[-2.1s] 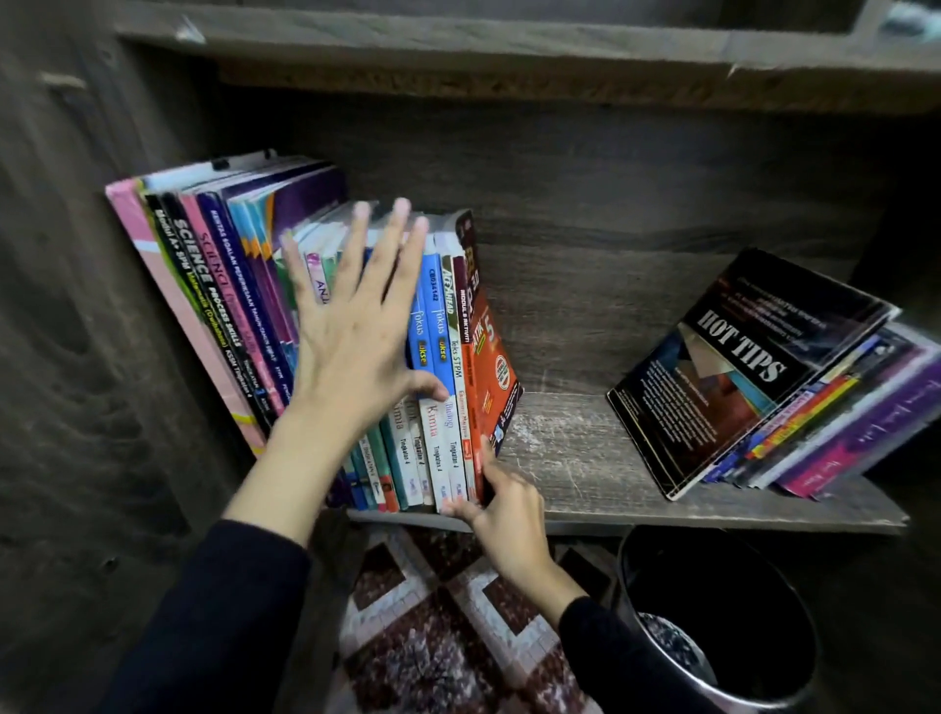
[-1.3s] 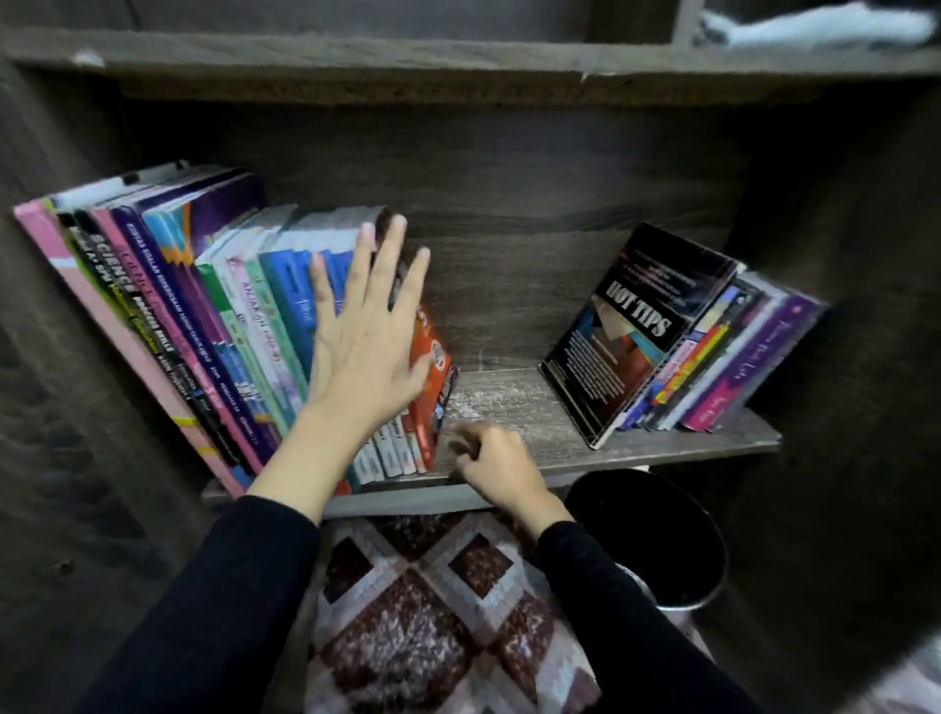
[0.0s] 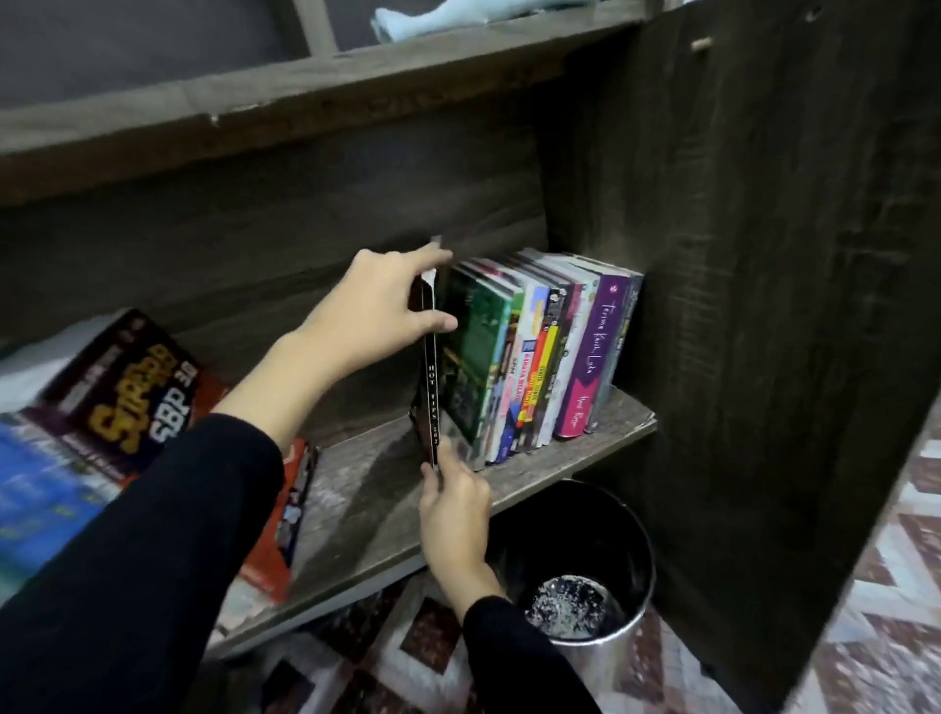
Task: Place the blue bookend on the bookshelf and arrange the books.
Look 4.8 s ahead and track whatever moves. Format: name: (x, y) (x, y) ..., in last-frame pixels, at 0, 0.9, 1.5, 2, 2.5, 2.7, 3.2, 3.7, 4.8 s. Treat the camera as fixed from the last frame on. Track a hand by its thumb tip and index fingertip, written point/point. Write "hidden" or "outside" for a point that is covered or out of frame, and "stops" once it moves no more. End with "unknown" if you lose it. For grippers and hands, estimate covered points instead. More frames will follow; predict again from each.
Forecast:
black Hot Tips book: (428, 375) (205, 451) (222, 514) stops
bunch of green and blue study guides: (482, 361) (482, 361) (489, 373) (491, 371) (447, 378) (410, 386) (262, 442) (245, 444) (267, 447)
left hand: (456, 320)/(451, 245) (129, 435)/(110, 374) (533, 324)/(527, 250) (539, 315)/(539, 265) (472, 342)/(475, 287) (425, 355)/(430, 300) (226, 418)/(220, 368) (155, 424)/(189, 384) (553, 335)/(532, 265)
right hand: (425, 471)/(432, 439) (282, 569)/(267, 529) (457, 449)/(501, 403) (457, 441)/(510, 403) (428, 455)/(469, 412) (400, 467)/(437, 424) (286, 531)/(310, 459) (320, 521)/(322, 478) (507, 420)/(561, 390)

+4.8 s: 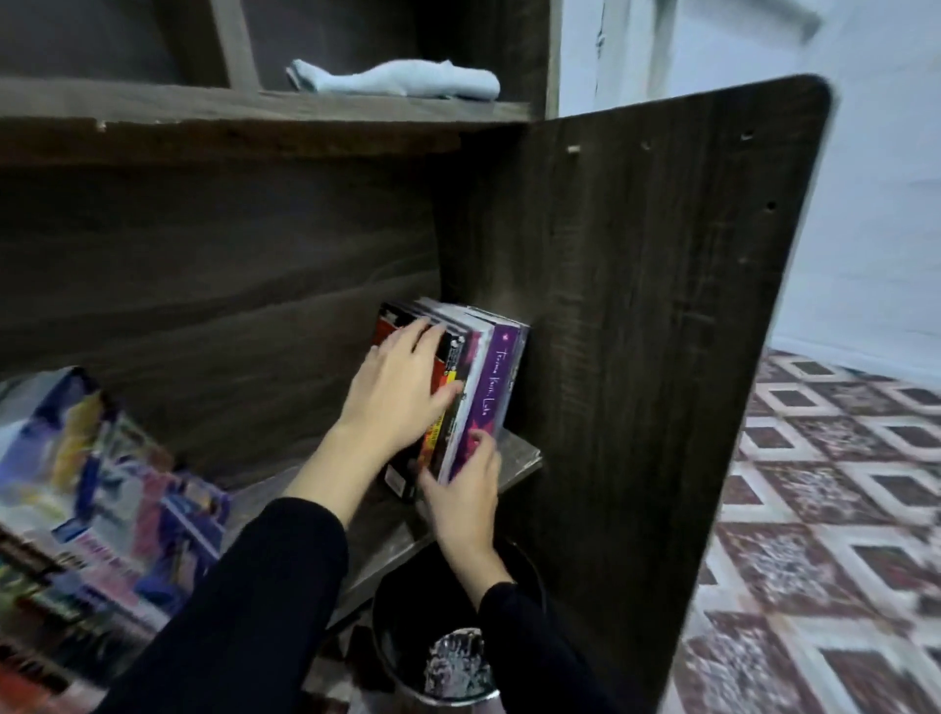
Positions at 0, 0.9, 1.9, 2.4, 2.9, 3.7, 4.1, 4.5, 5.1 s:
bunch of thin comic books: (445, 397) (439, 403) (183, 478) (172, 488) (170, 496) (188, 538) stops
purple novel and gray book: (496, 383) (496, 383) (496, 383) (496, 383) (496, 383) (484, 396) (473, 402) (377, 427) (253, 474)
left hand: (459, 378)/(438, 312) (478, 355)/(477, 310) (141, 480)/(131, 391) (117, 500)/(97, 391) (78, 493)/(89, 368) (530, 369)/(506, 302) (515, 348)/(501, 312) (415, 376)/(393, 339) (235, 438)/(218, 381)
right hand: (412, 464)/(464, 432) (389, 477)/(449, 433) (191, 580)/(229, 493) (206, 595)/(238, 519) (231, 596)/(246, 518) (446, 449)/(492, 421) (457, 454)/(491, 421) (378, 492)/(410, 448) (273, 552)/(299, 499)

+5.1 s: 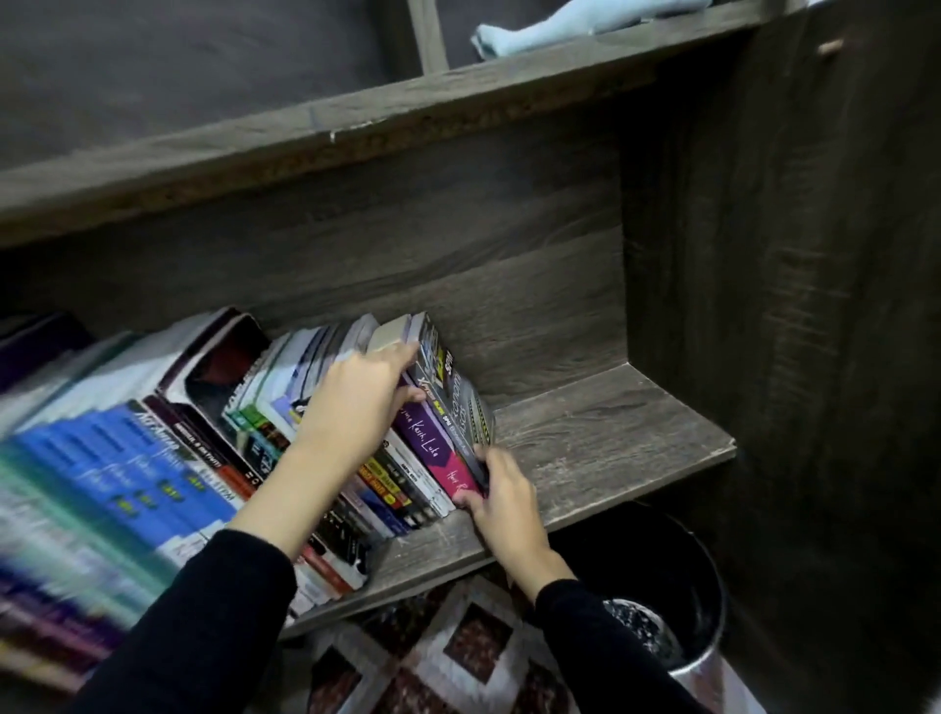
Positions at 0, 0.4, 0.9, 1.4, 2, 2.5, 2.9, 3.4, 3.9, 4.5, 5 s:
purple novel and gray book: (438, 420) (441, 414) (442, 412) (427, 395) stops
blue metal bookend: hidden hidden hidden hidden outside outside outside outside outside (713, 459) (591, 386)
left hand: (424, 391)/(412, 342) (405, 388)/(402, 335) (395, 393)/(402, 321) (502, 477)/(493, 454) outside/(716, 711) outside outside outside outside/(586, 687) (546, 526)/(519, 509) (511, 434)/(500, 433)
right hand: (452, 490)/(474, 448) (479, 475)/(478, 442) (478, 480)/(488, 441) (567, 502)/(567, 485) outside outside outside outside (931, 641)/(895, 567) (710, 329)/(690, 291) (595, 319)/(587, 290)

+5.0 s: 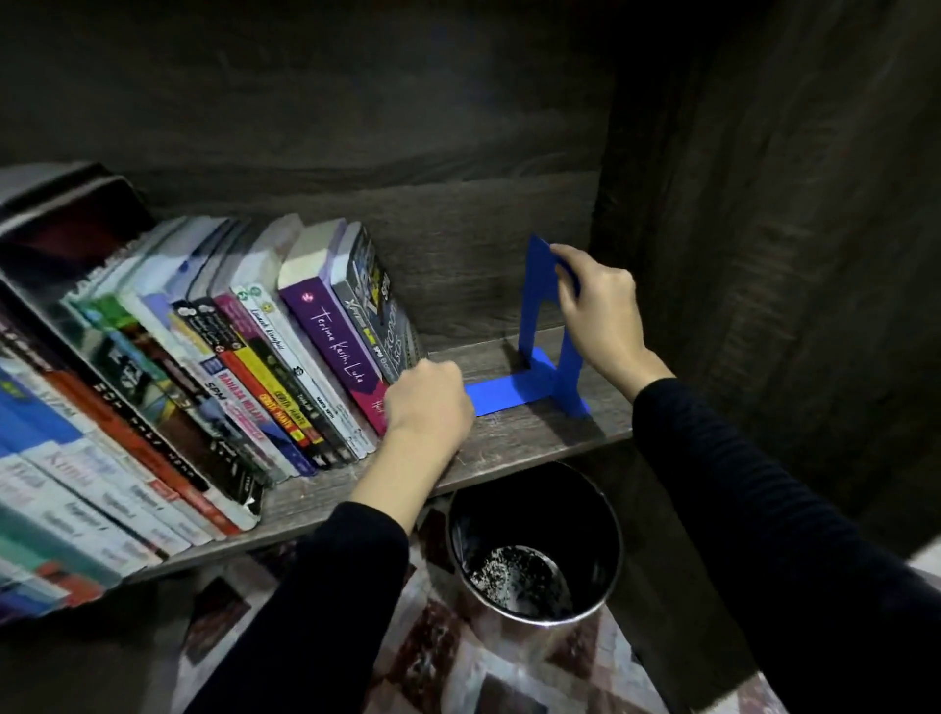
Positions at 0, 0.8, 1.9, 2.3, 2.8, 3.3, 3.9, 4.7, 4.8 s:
bunch of thin comic books: (279, 368) (279, 368) (279, 368) (279, 368) (279, 368) (279, 368) (279, 368) (320, 327) (331, 323)
purple novel and gray book: (350, 327) (350, 327) (389, 308) (443, 317) (446, 317) (450, 316) (451, 313) (446, 318) (447, 320)
blue metal bookend: (545, 339) (541, 329) (480, 315) (485, 334) stops
left hand: (448, 379)/(435, 377) (377, 301)/(318, 232) (437, 323)/(394, 340) (481, 358)/(425, 323) (474, 360)/(429, 327) (396, 357)/(381, 324) (293, 349)/(218, 290) (358, 360)/(280, 325) (364, 358)/(289, 331)
right hand: (558, 267)/(555, 234) (559, 375)/(560, 349) (491, 379)/(487, 347) (476, 394)/(476, 363) (455, 395)/(476, 355) (445, 386)/(482, 352) stops

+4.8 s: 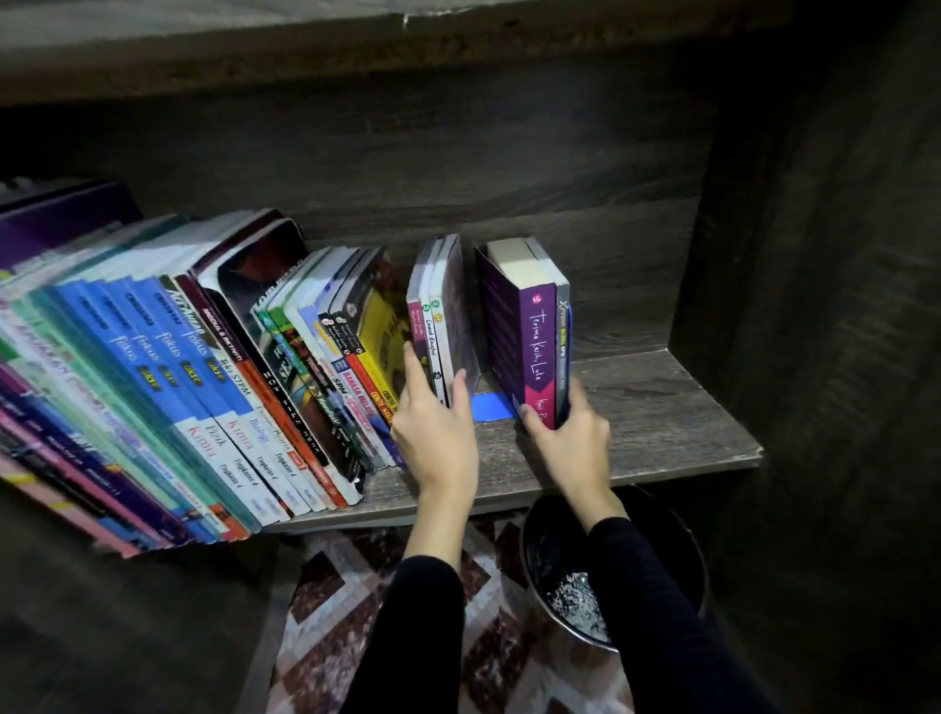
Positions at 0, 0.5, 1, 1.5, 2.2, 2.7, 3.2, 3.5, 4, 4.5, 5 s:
bunch of thin comic books: (432, 336) (461, 331) (441, 333) (444, 345) (448, 345) (446, 346) (411, 368) (411, 368) (411, 368) (428, 364) (409, 364)
purple novel and gray book: (535, 339) (536, 341) (496, 348) (490, 347) (493, 348) (489, 346) (492, 349) (492, 349) (489, 348) (490, 350) (463, 350)
blue metal bookend: (569, 353) (571, 351) (528, 355) (521, 359) (524, 370) (523, 372) (524, 361) (523, 358) (524, 369) (524, 369) (498, 369)
left hand: (457, 368)/(399, 341) (472, 358)/(444, 351) (462, 363)/(443, 354) (476, 382)/(449, 362) (482, 398)/(442, 369) (478, 393)/(442, 359) (346, 351)/(282, 308) (355, 341)/(283, 299) (377, 333)/(335, 291) (426, 364)/(376, 326) (400, 373)/(352, 337)
right hand: (527, 401)/(563, 372) (563, 397)/(563, 358) (520, 404)/(517, 366) (519, 411)/(520, 377) (523, 410)/(523, 394) (519, 411)/(521, 394) (518, 412)/(525, 392) (519, 414)/(525, 396) (521, 412)/(524, 374) (519, 413)/(511, 386) (496, 413)/(491, 377)

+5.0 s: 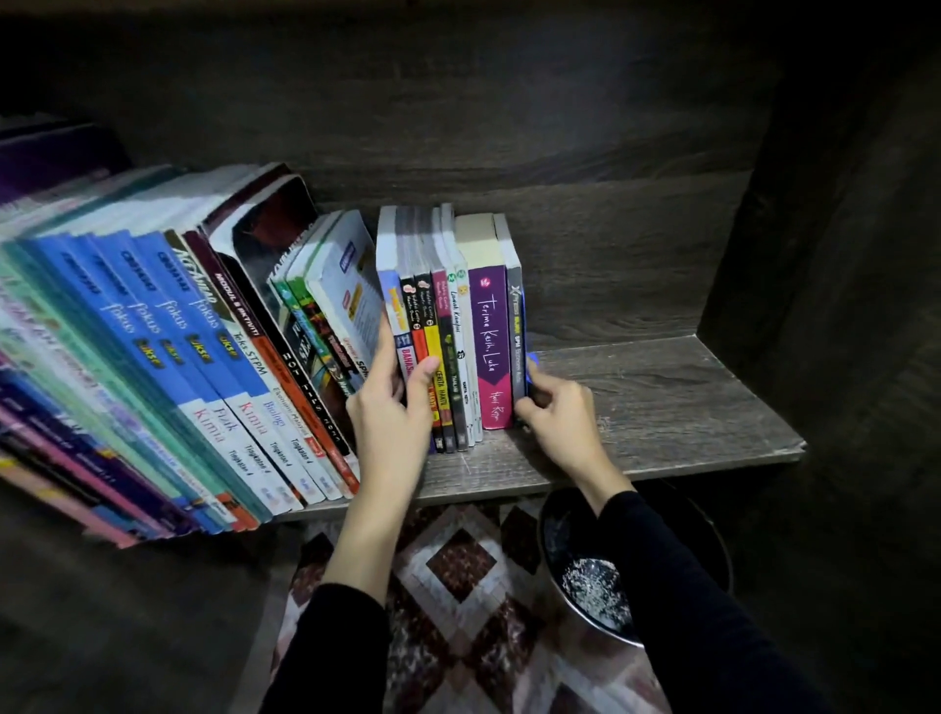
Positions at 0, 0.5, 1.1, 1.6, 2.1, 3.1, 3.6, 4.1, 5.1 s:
bunch of thin comic books: (441, 346) (438, 349) (409, 326) stops
purple novel and gray book: (493, 331) (493, 332) (489, 312) stops
blue metal bookend: (528, 353) (531, 357) (536, 394) (536, 394) (536, 394) hidden hidden hidden hidden
bunch of tall pink and black workbooks: (59, 483) (59, 483) (59, 483) (59, 483) (59, 483) outside outside outside (37, 356)
left hand: (427, 355)/(373, 313) (435, 400)/(388, 350) (422, 413)/(403, 423) (329, 458)/(323, 464) outside outside outside (55, 428)/outside (163, 538)/(97, 520)
right hand: (524, 400)/(518, 362) (533, 409)/(531, 369) (538, 431)/(543, 419) (447, 459)/(461, 439) (94, 439)/(124, 432) outside outside outside outside

